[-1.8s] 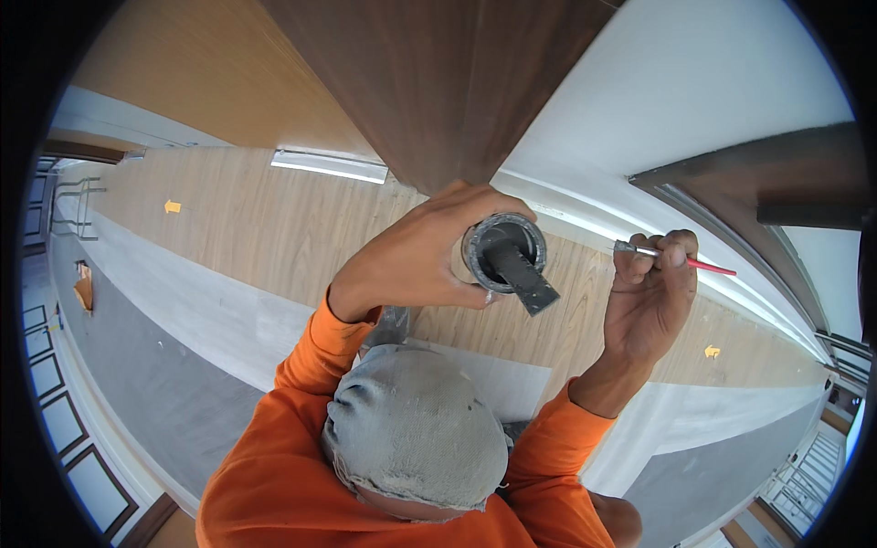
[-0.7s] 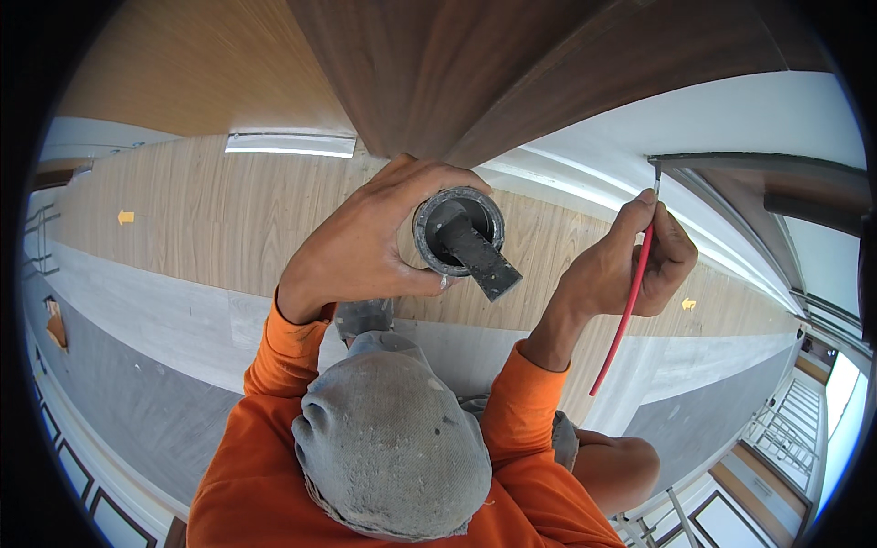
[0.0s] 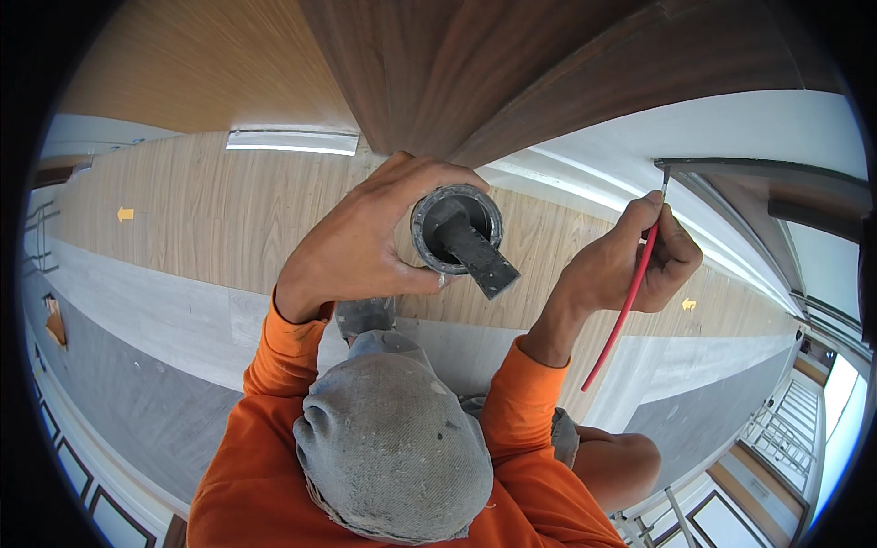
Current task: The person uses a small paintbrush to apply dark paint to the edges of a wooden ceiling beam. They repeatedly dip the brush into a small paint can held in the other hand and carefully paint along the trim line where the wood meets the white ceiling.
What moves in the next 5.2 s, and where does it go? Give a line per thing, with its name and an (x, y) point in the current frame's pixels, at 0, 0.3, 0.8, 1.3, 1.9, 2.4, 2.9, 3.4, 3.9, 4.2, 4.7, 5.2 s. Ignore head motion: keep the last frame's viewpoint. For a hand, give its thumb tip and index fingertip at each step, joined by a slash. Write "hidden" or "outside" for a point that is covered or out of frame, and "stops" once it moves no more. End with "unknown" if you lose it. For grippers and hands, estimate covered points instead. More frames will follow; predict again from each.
small paint can with stir stick: (455, 230) (453, 230) (462, 229) (460, 226) (458, 225) (446, 221) (470, 213) (489, 232) (479, 233) (459, 229) (449, 230) (440, 230)
red-handled paintbrush: (639, 278) (633, 277) (628, 274) (631, 275) (628, 266) (629, 276) (749, 246) (753, 167) (707, 130) (687, 112) (676, 115) (673, 120)
left hand: (438, 283)/(476, 187) (435, 282)/(473, 187) (446, 275)/(479, 190) (447, 274)/(480, 189) (441, 273)/(477, 186) (428, 269)/(462, 181) (445, 255)/(482, 179) (469, 271)/(503, 198) (456, 271)/(488, 198) (449, 272)/(478, 191) (442, 282)/(469, 196) (437, 286)/(461, 194)
right hand: (647, 199)/(655, 215) (638, 198)/(649, 212) (632, 198)/(641, 214) (641, 197)/(649, 212) (638, 189)/(644, 204) (647, 196)/(650, 212) (708, 216)/(723, 197) (691, 169)/(692, 146) (663, 146)/(651, 119) (655, 129)/(663, 130) (637, 127)/(642, 123) (629, 135)/(635, 125)

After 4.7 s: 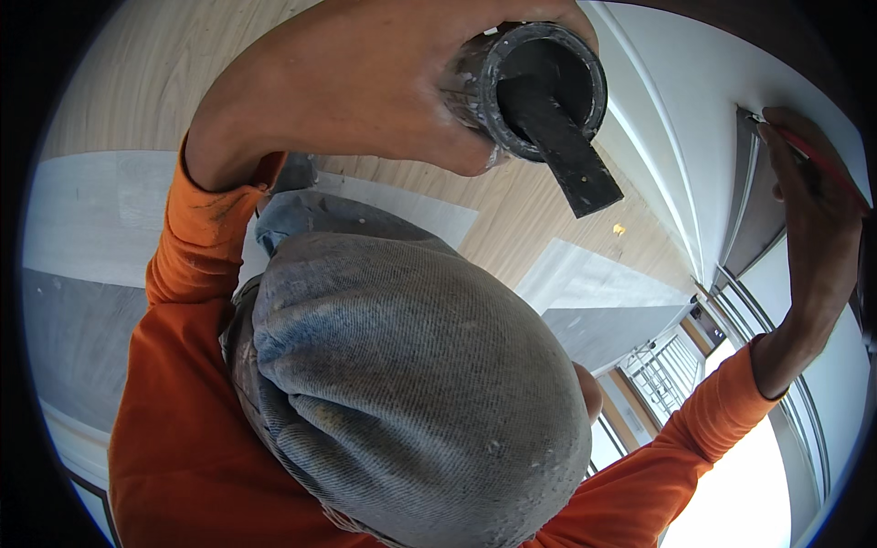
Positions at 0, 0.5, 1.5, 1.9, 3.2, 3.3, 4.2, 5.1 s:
small paint can with stir stick: (537, 92) (521, 85) (527, 83) (526, 80) (552, 87) (549, 87) (544, 103) (565, 174)
red-handled paintbrush: (814, 156) (815, 160) (816, 166) (816, 160) (837, 268) (836, 268) (814, 304) (702, 283)
left hand: (485, 174)/(598, 59) (474, 178)/(587, 49) (468, 151)/(561, 36) (477, 172)/(588, 40) (504, 178)/(619, 52) (499, 176)/(609, 54) (478, 157)/(589, 66) (486, 194)/(608, 183)
right hand: (772, 123)/(775, 123) (764, 124)/(773, 121) (766, 135)/(771, 137) (765, 148)/(766, 119) (797, 196)/(805, 180) (794, 194)/(803, 177) (761, 251)/(775, 236) (690, 261)/(694, 249)

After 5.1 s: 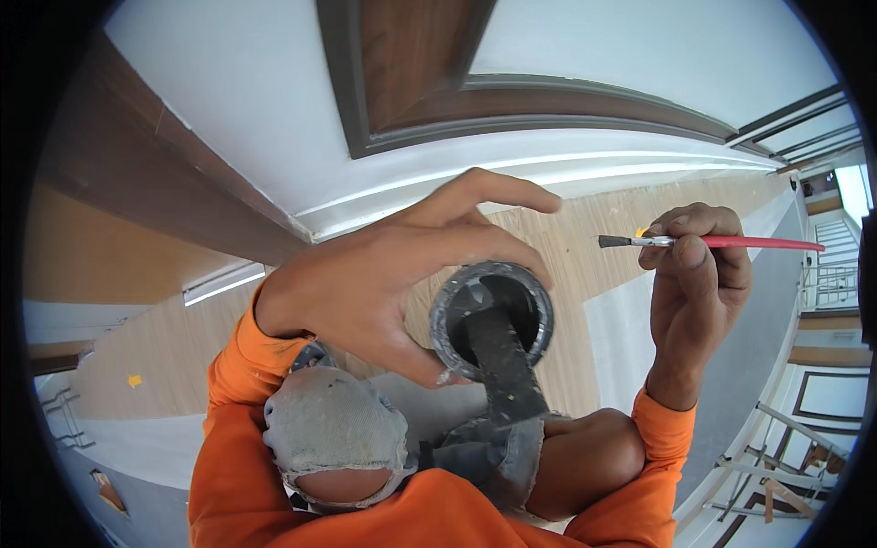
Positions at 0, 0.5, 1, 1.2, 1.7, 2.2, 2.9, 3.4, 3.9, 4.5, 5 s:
small paint can with stir stick: (491, 321) (484, 318) (476, 319) (503, 333) (594, 379) (592, 349) (578, 323) (645, 278) (706, 235) (700, 210) (719, 207)
red-handled paintbrush: (715, 241) (721, 271) (776, 288) (773, 296) (757, 318) (764, 315) (770, 300) (752, 299) (749, 297) (777, 212) (774, 212)
left hand: (447, 392)/(534, 285) (436, 382)/(530, 291) (436, 373)/(520, 296) (455, 402)/(556, 304) (511, 445)/(649, 351) (529, 423)/(643, 322) (537, 370)/(611, 305) (625, 337)/(661, 253) (695, 262)/(706, 226) (695, 224)/(708, 202) (717, 220)/(726, 204)
right hand: (681, 244)/(677, 222) (698, 262)/(692, 244) (775, 286)/(766, 260) (767, 282)/(762, 261) (727, 299)/(741, 283) (745, 302)/(750, 282) (768, 306)/(766, 277) (748, 297)/(740, 285) (744, 295)/(739, 285) (766, 206)/(768, 208) (766, 211)/(767, 208)

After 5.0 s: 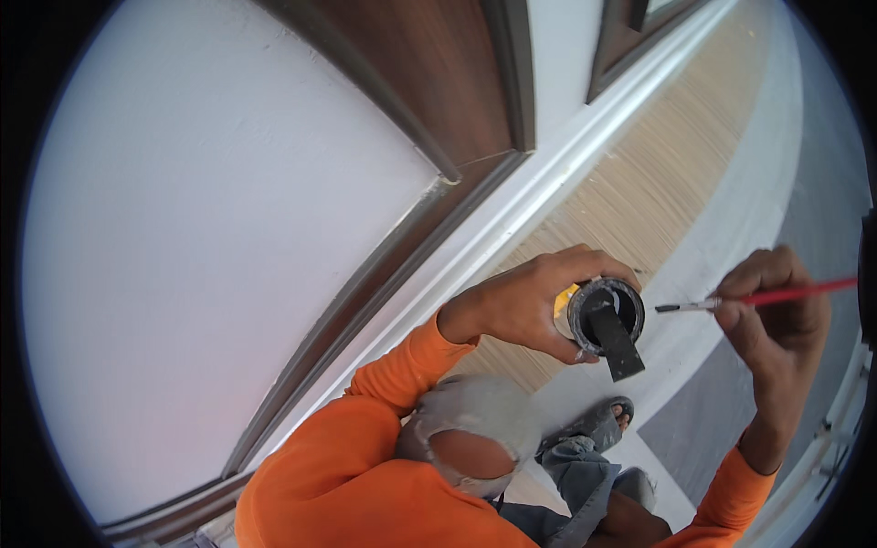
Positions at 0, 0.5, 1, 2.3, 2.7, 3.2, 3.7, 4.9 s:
small paint can with stir stick: (603, 316) (510, 392) (517, 410) (462, 376) (438, 394) (438, 386) (440, 387) (446, 385)
red-handled paintbrush: (761, 297) (581, 356) (580, 413) (555, 298) (531, 303) (496, 303) stops
left hand: (585, 360)/(633, 289) (503, 428)/(524, 363) (511, 440)/(529, 383) (466, 410)/(468, 355) (448, 432)/(444, 367) (443, 421)/(446, 360) (444, 423)/(449, 360) (460, 418)/(455, 359)
right hand: (718, 315)/(730, 295) (544, 391)/(546, 370) (538, 418)/(527, 416) (561, 308)/(543, 279) (505, 288)/(511, 266) (448, 277)/(464, 270) (440, 281)/(453, 274) (431, 281)/(443, 272)

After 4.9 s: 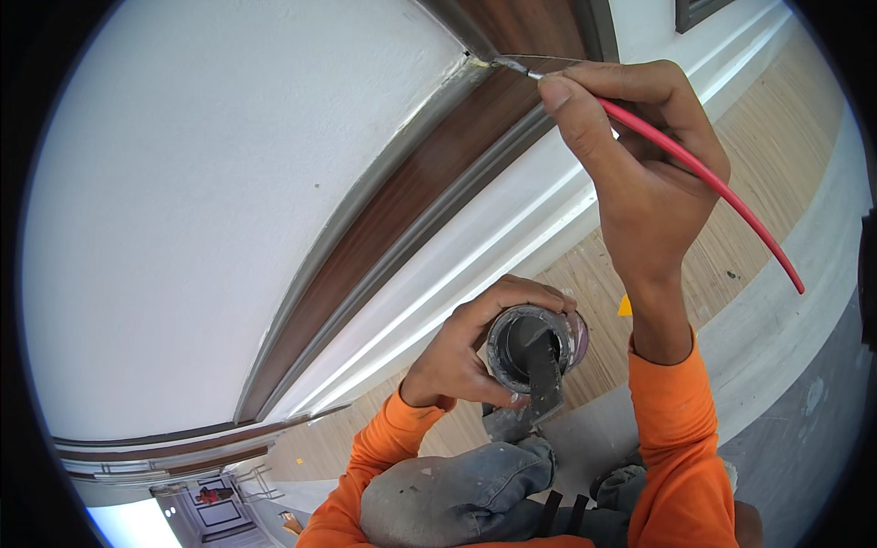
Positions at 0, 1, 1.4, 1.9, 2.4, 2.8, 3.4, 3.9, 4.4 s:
small paint can with stir stick: (532, 348) (523, 349) (522, 348) (533, 344) (557, 343) (552, 345) (549, 346) stops
red-handled paintbrush: (671, 148) (664, 121) (670, 119) (675, 150) (724, 134) (683, 157) (678, 156) (706, 161) (697, 155)
left hand: (541, 407)/(552, 305) (518, 410)/(547, 305) (523, 411)/(543, 304) (532, 407)/(556, 304) (547, 407)/(575, 301) (543, 410)/(571, 306) (542, 411)/(569, 306) (540, 411)/(567, 306) (534, 411)/(562, 305)
right hand: (550, 92)/(573, 75) (562, 72)/(566, 66) (570, 69)/(573, 68) (545, 67)/(583, 66) (532, 48)/(583, 38) (525, 75)/(566, 69) (498, 73)/(544, 65) (520, 66)/(566, 61) (530, 81)/(556, 78)

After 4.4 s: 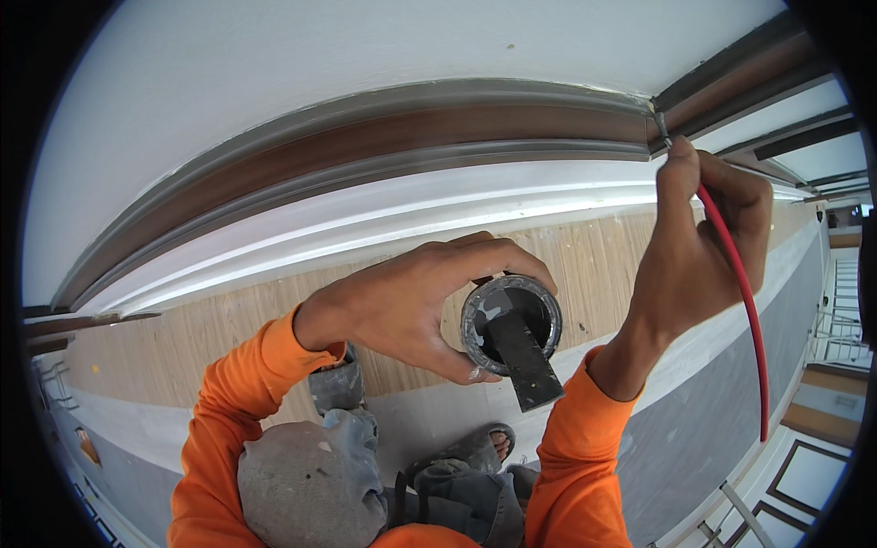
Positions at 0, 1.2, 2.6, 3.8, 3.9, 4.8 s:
small paint can with stir stick: (510, 325) (514, 321) (510, 306) (499, 285) (498, 286) hidden
red-handled paintbrush: (734, 258) (654, 330) (653, 321) (766, 263) (770, 277) (804, 247)
left hand: (476, 386)/(542, 292) (485, 380)/(542, 283) (483, 358)/(536, 266) (480, 342)/(521, 250) (477, 342)/(518, 250) unknown
right hand: (671, 143)/(693, 161) (562, 331)/(566, 309) (542, 321)/(552, 298) (723, 215)/(739, 203) (724, 206)/(747, 197) (714, 160)/(725, 144)

